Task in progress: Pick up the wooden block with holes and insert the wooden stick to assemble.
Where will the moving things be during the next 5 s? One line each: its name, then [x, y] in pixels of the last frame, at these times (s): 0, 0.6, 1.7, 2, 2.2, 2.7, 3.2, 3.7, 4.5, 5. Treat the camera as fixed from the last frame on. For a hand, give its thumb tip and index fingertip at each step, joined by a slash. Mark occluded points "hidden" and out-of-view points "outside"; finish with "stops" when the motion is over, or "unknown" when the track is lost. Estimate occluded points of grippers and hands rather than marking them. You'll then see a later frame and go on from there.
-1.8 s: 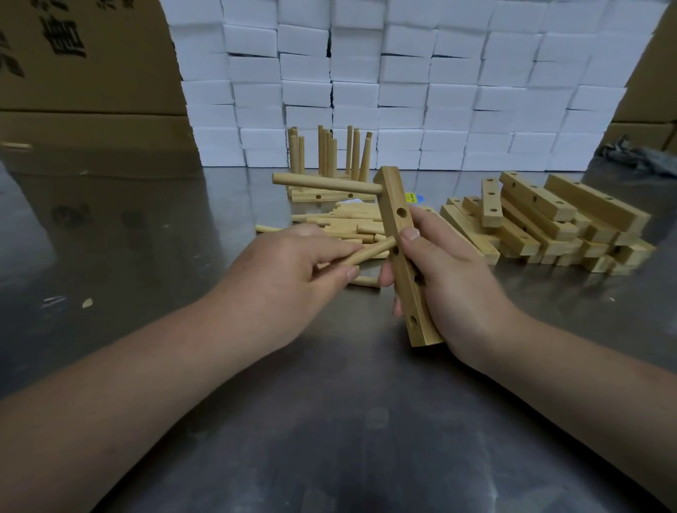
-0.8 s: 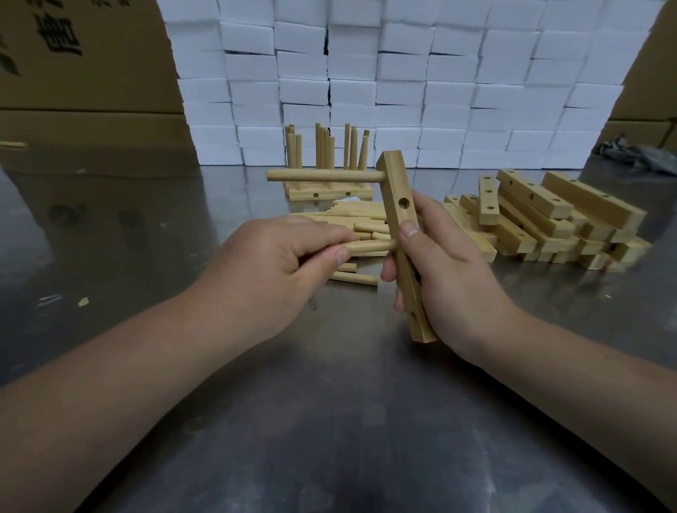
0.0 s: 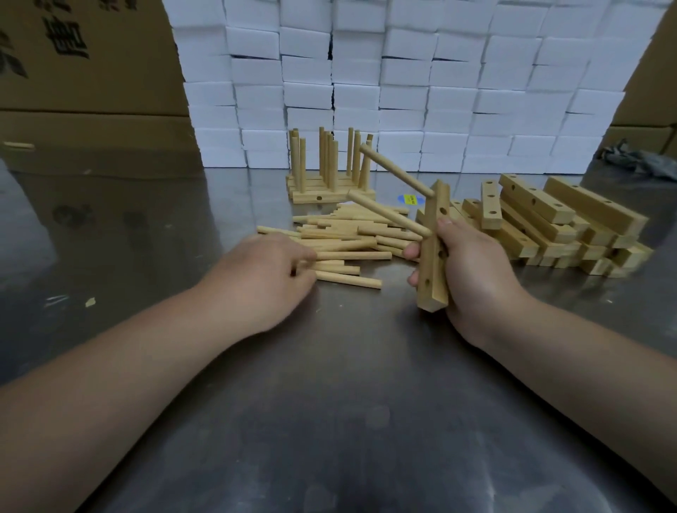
wooden block with holes: [435, 246] [433, 247] [440, 242] [438, 241] [438, 240] [434, 242] [432, 241] [440, 230] [416, 233] [399, 227]
round wooden stick: [389, 214] [383, 221] [389, 224] [387, 224] [386, 224] [378, 232] [376, 233] [377, 228] [378, 185] [377, 166]
round wooden stick: [343, 278] [353, 290] [380, 286] [383, 283] [384, 283] [385, 291] [383, 293] [385, 296] [329, 226] [311, 182]
left hand: [316, 262]/[323, 245] [334, 282]/[333, 280] [363, 283]/[384, 281] [363, 272]/[377, 288] [361, 271]/[373, 285] [375, 282]/[396, 297] [384, 291]/[405, 302] [381, 277]/[386, 319] [318, 205]/[325, 195] [331, 229]/[337, 225]
right hand: [435, 215]/[413, 218] [433, 213]/[414, 219] [438, 210]/[414, 216] [436, 211]/[412, 219] [436, 209]/[409, 212] [430, 213]/[409, 204] [428, 211]/[407, 199] [434, 203]/[416, 180] [412, 214]/[403, 224] [389, 223]/[382, 229]

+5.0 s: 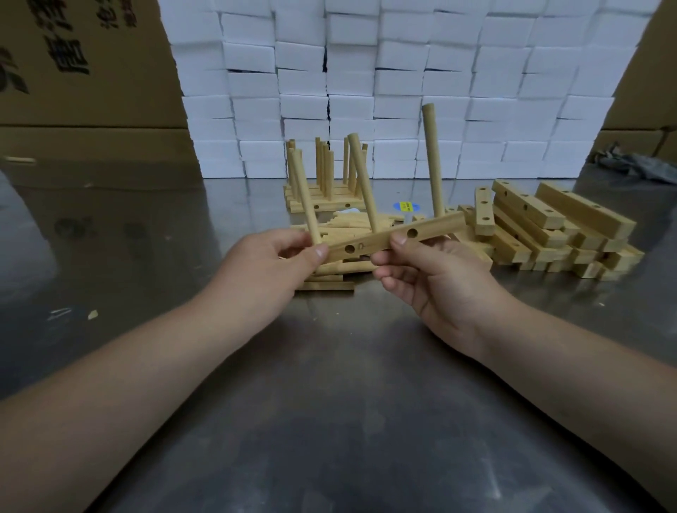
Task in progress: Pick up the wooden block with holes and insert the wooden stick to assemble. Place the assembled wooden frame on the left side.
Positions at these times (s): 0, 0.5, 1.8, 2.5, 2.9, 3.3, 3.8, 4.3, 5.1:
wooden block with holes: [387, 239] [376, 241] [360, 227] [339, 206] [339, 208] [337, 208] stops
wooden block with holes: [483, 209] [483, 209] [483, 209] [483, 209] [483, 209] [483, 209] [477, 203] [376, 181] [376, 221]
round wooden stick: [365, 183] [366, 179] [361, 174] [337, 174] stops
round wooden stick: [305, 196] [304, 191] [302, 178] stops
left hand: [327, 239]/[332, 235] [324, 248]/[335, 238] [305, 229]/[301, 208] [306, 209]/[302, 205] [308, 210]/[300, 212] [370, 183]/[372, 178] [479, 236]/[477, 219] [318, 137]/[335, 143] [310, 249]/[322, 244]
right hand: [383, 232]/[376, 238] [382, 236]/[377, 241] [407, 232]/[421, 208] [396, 240]/[396, 225] [394, 243]/[388, 233] [372, 270]/[360, 280] [356, 291]/[356, 308] [380, 254]/[372, 241] [401, 233]/[383, 242]

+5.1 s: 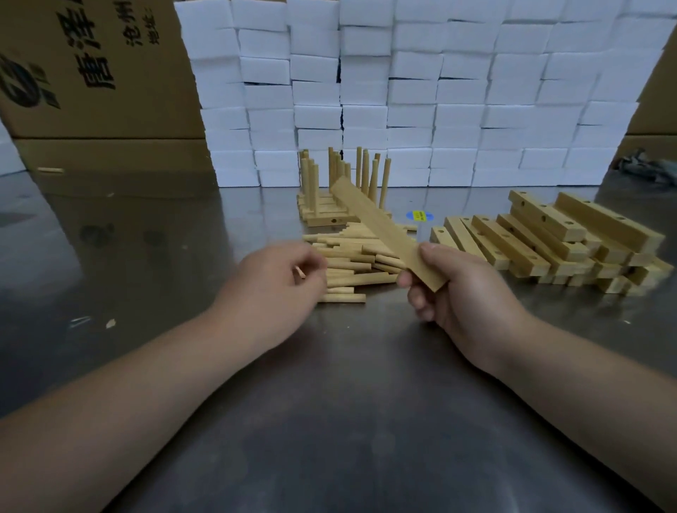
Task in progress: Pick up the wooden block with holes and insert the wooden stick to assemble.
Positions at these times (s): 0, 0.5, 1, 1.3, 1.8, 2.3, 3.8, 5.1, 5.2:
wooden block with holes: [388, 234] [403, 226] [407, 229] [406, 247] [393, 263] [400, 273] [415, 323] [419, 326] [421, 328]
round wooden stick: [333, 297] [333, 297] [328, 290] [329, 300] [308, 237] [317, 239] [336, 271] stops
left hand: [321, 261]/[333, 257] [334, 293]/[334, 287] [331, 285]/[333, 276] [334, 290]/[337, 287] [304, 235]/[316, 245] [312, 239]/[324, 247] [343, 278]/[351, 268] stops
right hand: [413, 245]/[395, 255] [402, 263]/[395, 239] [380, 279]/[395, 264] [396, 251]/[396, 271] [396, 267]/[381, 281] [396, 266]/[387, 283] [384, 275]/[366, 233] [375, 274]/[373, 245] [377, 275]/[373, 242]

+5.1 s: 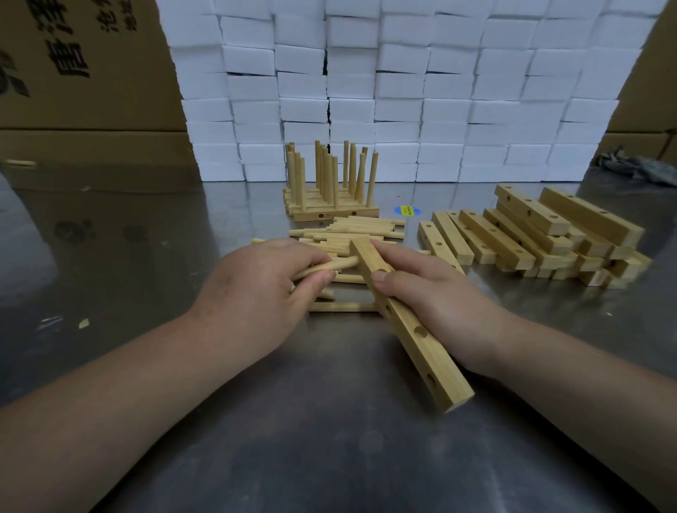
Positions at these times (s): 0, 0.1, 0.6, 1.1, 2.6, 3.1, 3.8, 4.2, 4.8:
wooden block with holes: [407, 320] [409, 323] [404, 332] [401, 312] [417, 282] [410, 286] [410, 290] [409, 293] [415, 286]
round wooden stick: [324, 269] [324, 270] [330, 275] [320, 253] [352, 213] [342, 218] [338, 220] [335, 227] [355, 218]
round wooden stick: [347, 307] [347, 307] [347, 307] [347, 307] [365, 277] [358, 280] [358, 282] [359, 290] [359, 272]
left hand: [333, 270]/[335, 261] [334, 269]/[338, 261] [332, 265]/[341, 289] [281, 206]/[317, 251] [350, 274]/[372, 258] [351, 286]/[369, 261] [370, 291]/[365, 283] [365, 290]/[367, 304] [323, 241]/[341, 264]
right hand: [363, 268]/[360, 238] [364, 270]/[360, 235] [358, 282]/[341, 236] [371, 263]/[365, 220] [404, 234]/[406, 197] [400, 235]/[400, 192] [396, 240]/[401, 193] [385, 242]/[393, 185] [407, 233]/[409, 198]

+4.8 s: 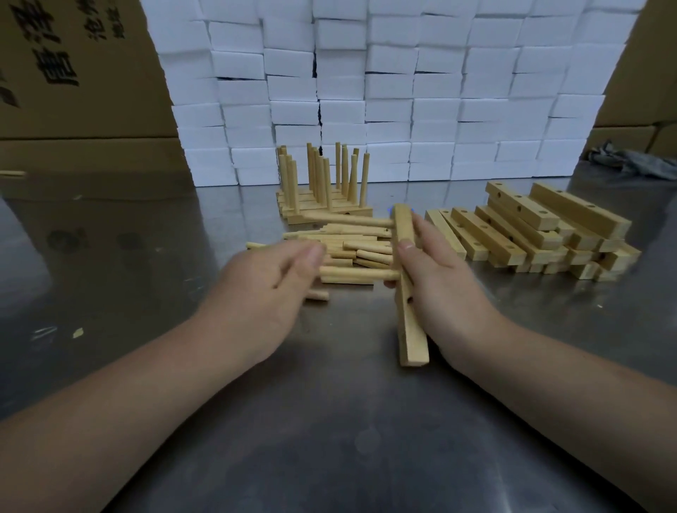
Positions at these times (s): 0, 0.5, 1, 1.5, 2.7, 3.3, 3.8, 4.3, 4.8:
wooden block with holes: [408, 285] [421, 274] [410, 274] [415, 264] [410, 250] [398, 249] [400, 252] [389, 250] [374, 255]
round wooden stick: [347, 219] [389, 203] [364, 200] [363, 201] [344, 189] [326, 194] [351, 185] [436, 159] [434, 169]
round wooden stick: [352, 273] [372, 238] [354, 244] [356, 242] [346, 253] [332, 266] [338, 238] [364, 192] [355, 199]
round wooden stick: [314, 294] [317, 303] [363, 300] [371, 311] [384, 319] [382, 330] [348, 298] [305, 220] [296, 218]
left hand: [315, 243]/[333, 265] [323, 293]/[332, 289] [360, 303]/[380, 283] [363, 316]/[390, 292] [385, 325]/[396, 304] [381, 328]/[403, 347] [344, 270]/[353, 262] [338, 274]/[343, 271] [322, 269]/[321, 254]
right hand: [398, 232]/[399, 198] [426, 228]/[409, 221] [408, 232]/[377, 230] [405, 227]/[401, 215] [402, 235]/[385, 203] [389, 244]/[379, 196] [387, 231]/[409, 200] [372, 255]/[371, 235] [375, 244]/[368, 250]

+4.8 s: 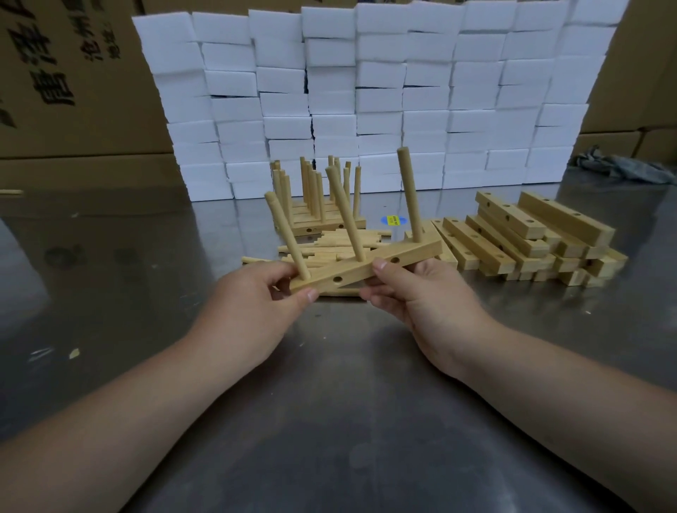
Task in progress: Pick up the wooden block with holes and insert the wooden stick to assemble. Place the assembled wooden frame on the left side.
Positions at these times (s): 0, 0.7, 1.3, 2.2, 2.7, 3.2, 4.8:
wooden block with holes: [366, 268] [342, 217] [342, 222] [327, 225] [328, 226] [332, 225] hidden
round wooden stick: [410, 195] [364, 174] [370, 183] [356, 190] stops
round wooden stick: [346, 214] [331, 184] [335, 189] [322, 194] stops
round wooden stick: [288, 235] [299, 194] [303, 195] [289, 194] stops
left hand: [315, 283]/[315, 268] [316, 227]/[307, 226] [311, 228]/[301, 233] [293, 223]/[286, 222] [293, 226]/[284, 229] [303, 227]/[295, 236] [370, 203]/[363, 219]
right hand: [366, 258]/[359, 264] [358, 269]/[348, 275] [355, 277]/[347, 284] [350, 278]/[344, 287] [352, 278]/[344, 289] [350, 279]/[344, 289] [341, 294]/[336, 305]

